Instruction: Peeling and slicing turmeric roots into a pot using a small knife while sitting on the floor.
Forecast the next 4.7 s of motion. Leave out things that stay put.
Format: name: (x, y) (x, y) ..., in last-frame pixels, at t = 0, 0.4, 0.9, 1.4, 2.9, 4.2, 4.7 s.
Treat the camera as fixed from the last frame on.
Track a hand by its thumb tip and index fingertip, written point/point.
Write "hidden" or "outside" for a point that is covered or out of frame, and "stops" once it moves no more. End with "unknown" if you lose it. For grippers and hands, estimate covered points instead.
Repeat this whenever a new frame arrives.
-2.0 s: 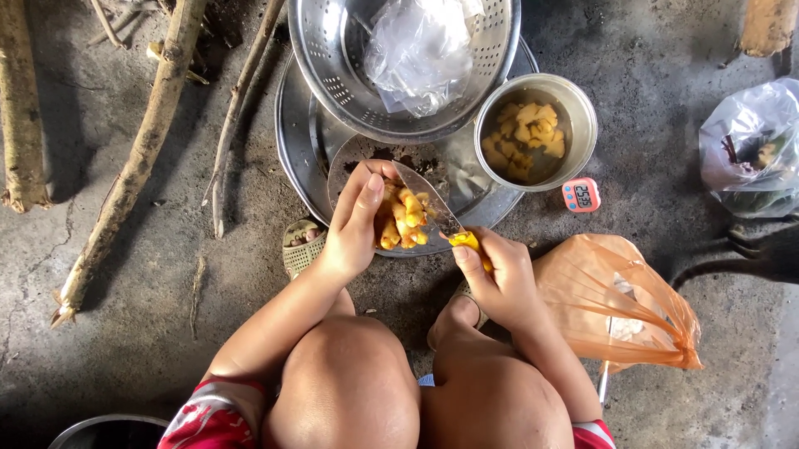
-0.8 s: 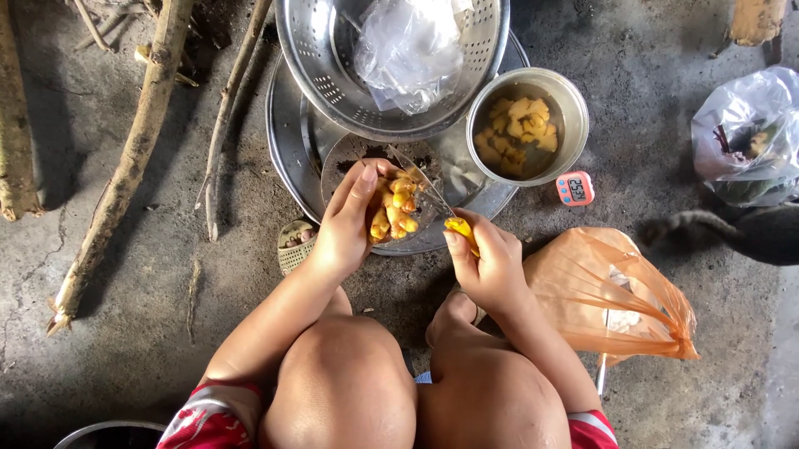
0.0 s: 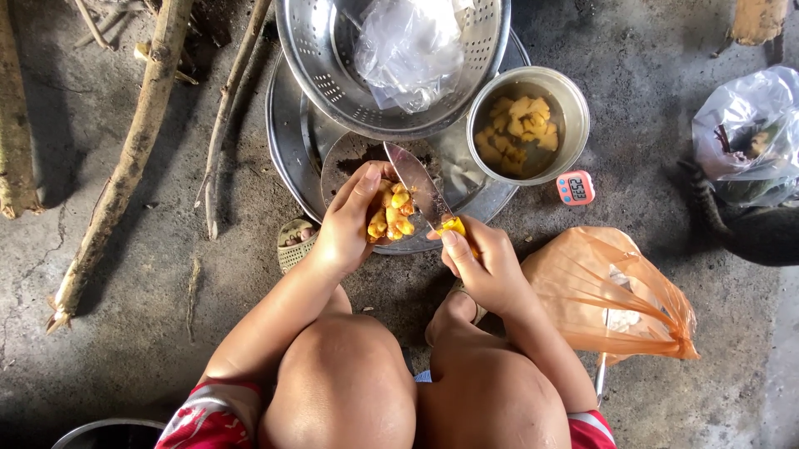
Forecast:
small knife with yellow handle: (432, 206) (432, 210) (445, 202) (457, 168) (452, 168) (445, 199) (430, 226)
knobby turmeric root: (391, 211) (391, 212) (395, 208) (405, 206) (407, 214) (392, 210) (391, 218)
left hand: (370, 164)/(402, 170) (372, 165)/(406, 169) (370, 165)/(404, 171) (388, 169)/(409, 180) (396, 172)/(416, 186) (388, 174)/(408, 194) (395, 177)/(413, 194)
right hand: (445, 230)/(439, 255) (452, 231)/(433, 254) (456, 232)/(437, 238) (435, 206)/(435, 201) (437, 206)/(430, 194) (452, 219)/(447, 226) (447, 240)/(445, 221)

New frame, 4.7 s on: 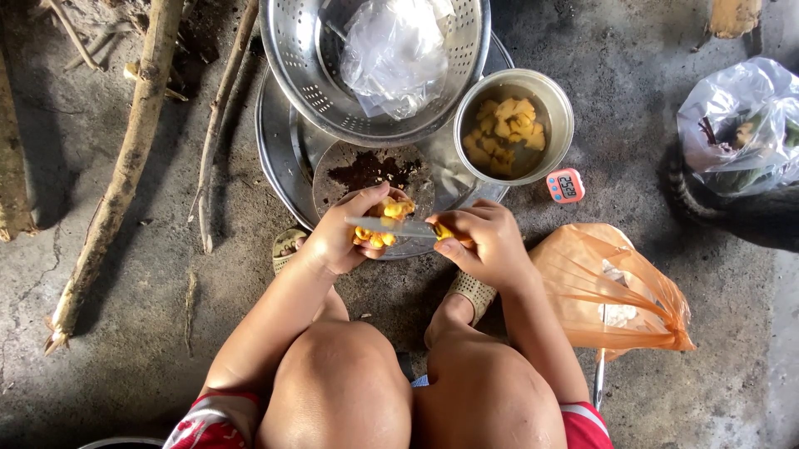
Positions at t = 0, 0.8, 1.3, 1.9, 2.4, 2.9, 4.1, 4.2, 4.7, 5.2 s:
small knife with yellow handle: (418, 229) (427, 232) (428, 233) (426, 227) (435, 248) (426, 231) (448, 201) (443, 208) (437, 215) (437, 213)
knobby turmeric root: (381, 223) (384, 222) (382, 223) (382, 221) (389, 240) (381, 231) (382, 217) (381, 215) (387, 215) (375, 212)
left hand: (383, 182)/(402, 199) (386, 186)/(405, 201) (384, 183)/(404, 200) (387, 185)/(405, 200) (397, 198)/(416, 219) (389, 191)/(409, 210) (377, 175)/(399, 195) (369, 172)/(397, 184) (357, 194)/(376, 180) (349, 205)/(355, 182)
right hand: (435, 242)/(434, 224) (437, 251)/(452, 232) (442, 250)/(446, 230) (430, 247)/(440, 207) (455, 263)/(455, 243) (433, 252)/(445, 212) (462, 226)/(448, 247) (459, 228)/(448, 255) (460, 240)/(442, 265) (459, 240)/(437, 251)

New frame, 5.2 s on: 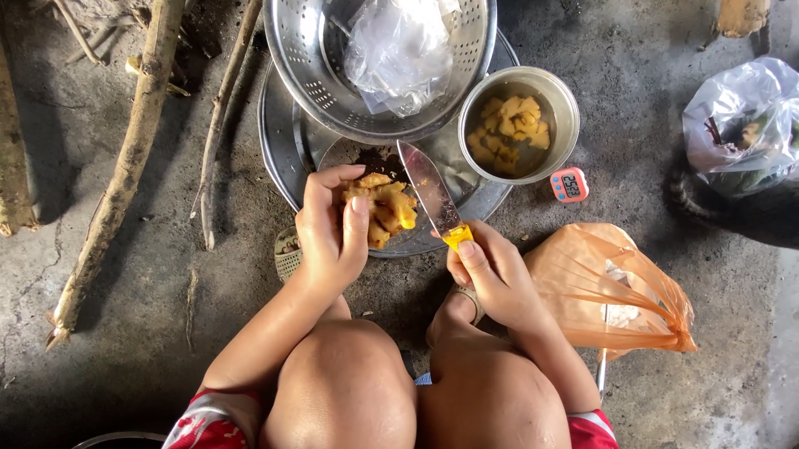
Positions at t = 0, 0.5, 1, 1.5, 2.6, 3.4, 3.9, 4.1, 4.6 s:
small knife with yellow handle: (442, 210) (448, 214) (449, 215) (449, 214) (443, 218) (443, 212) (441, 215) (442, 211) (472, 202)
left hand: (354, 200)/(361, 177) (359, 229)/(357, 193) (375, 237)/(357, 194) (383, 239)/(362, 195) (385, 232)/(359, 196) (385, 223)/(357, 191) (384, 222)/(354, 190) (381, 221)/(354, 190) (376, 217)/(353, 186)
right hand: (465, 237)/(442, 248) (473, 240)/(438, 249) (476, 242)/(441, 244) (475, 237)/(447, 253) (473, 250)/(459, 227) (468, 245)/(458, 223) (468, 248)/(456, 225) (468, 244)/(457, 220) (482, 222)/(473, 202)

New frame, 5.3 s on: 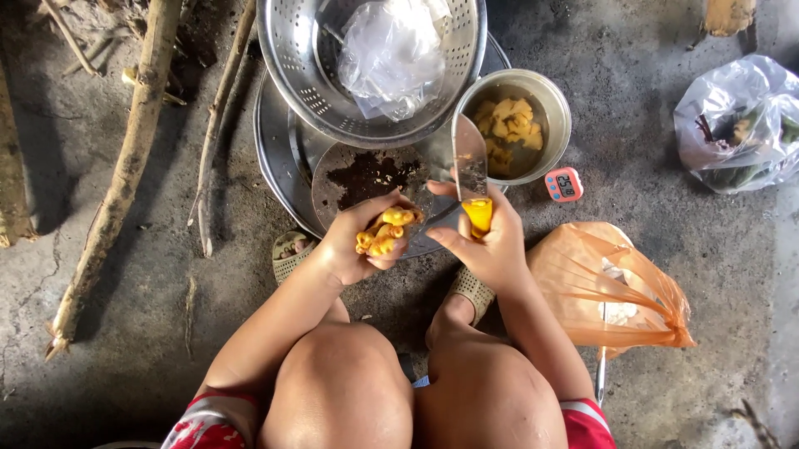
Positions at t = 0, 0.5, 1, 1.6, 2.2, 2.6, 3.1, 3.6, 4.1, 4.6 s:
small knife with yellow handle: (472, 181) (462, 163) (477, 149) (569, 194) (567, 198) (572, 203) (593, 210) stops
knobby turmeric root: (386, 232) (398, 208) (410, 183) (453, 144) (494, 107) (535, 98) (518, 103) (503, 102) (518, 103) (504, 101)
left hand: (390, 187)/(408, 212) (373, 167)/(428, 207) (416, 200)/(414, 191) (463, 157)/(446, 146) (483, 121)/(478, 119) (528, 113)/(518, 98) (506, 114)/(509, 101) (502, 123)/(495, 110) (515, 116)/(499, 113) (500, 114)/(486, 104)
right hand: (431, 230)/(454, 177) (429, 213)/(443, 175) (441, 200)/(456, 177) (550, 210)/(549, 211) (543, 221)/(542, 211) (550, 221)/(547, 211) (576, 228)/(560, 217) (577, 232)/(562, 220) (576, 242)/(555, 219) (590, 241)/(557, 215)

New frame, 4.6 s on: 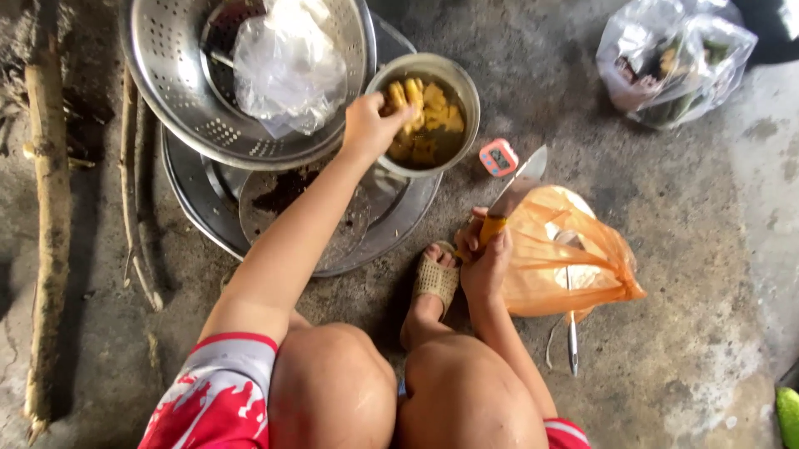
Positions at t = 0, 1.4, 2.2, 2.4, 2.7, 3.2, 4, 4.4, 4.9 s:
small knife with yellow handle: (507, 202) (366, 231) (367, 231) (379, 220) (357, 225) (372, 219) (360, 229) (385, 215) (365, 223)
knobby turmeric root: (406, 101) (263, 211) (255, 215) (249, 209) (253, 204) (255, 192) (255, 208) stops
left hand: (405, 115)/(391, 108) (262, 231)/(256, 211) (259, 234)/(250, 209) (256, 224)/(248, 202) (257, 221)/(246, 199) (263, 214)/(253, 195) (261, 225)/(250, 206) stops
right hand: (507, 232)/(475, 209) (394, 255)/(383, 235) (385, 247)/(378, 229) (390, 237)/(386, 217) (375, 247)/(368, 227) (387, 239)/(385, 222) (377, 248)/(370, 228) (395, 233)/(393, 213) (383, 243)/(378, 223)

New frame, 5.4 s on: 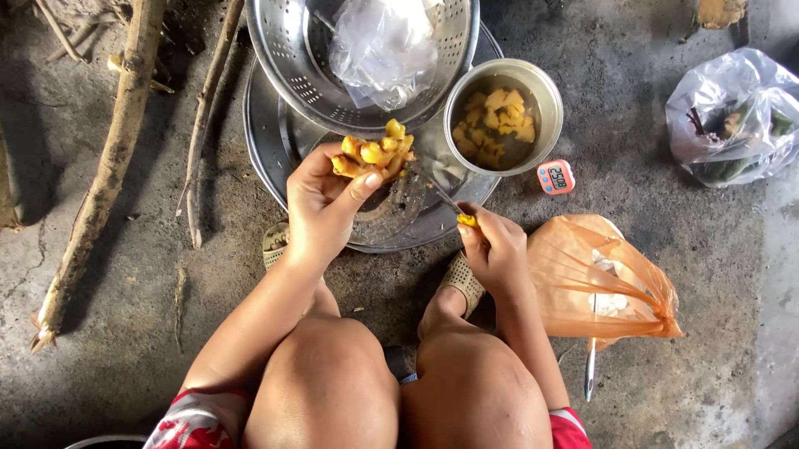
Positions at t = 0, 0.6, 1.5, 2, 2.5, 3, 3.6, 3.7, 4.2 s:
small knife with yellow handle: (451, 203) (465, 197) (442, 214) (432, 209) (451, 207) (442, 225) (444, 189) (443, 198) (448, 210)
knobby turmeric root: (375, 153) (376, 160) (392, 180) (385, 167) (396, 167) (400, 185) (394, 166) (394, 166) (397, 175)
left hand: (374, 177)/(366, 156) (366, 167)/(373, 148) (367, 178)/(390, 156) (363, 170)/(382, 154) (379, 173)/(394, 155) (376, 181)/(395, 160) stops
right hand: (463, 227)/(459, 206) (480, 220)/(474, 199) (461, 228)/(449, 209) (440, 227)/(437, 199) (450, 217)/(449, 191) (458, 237)/(446, 214) (446, 214)/(452, 185) (443, 221)/(442, 196) (453, 226)/(453, 204)

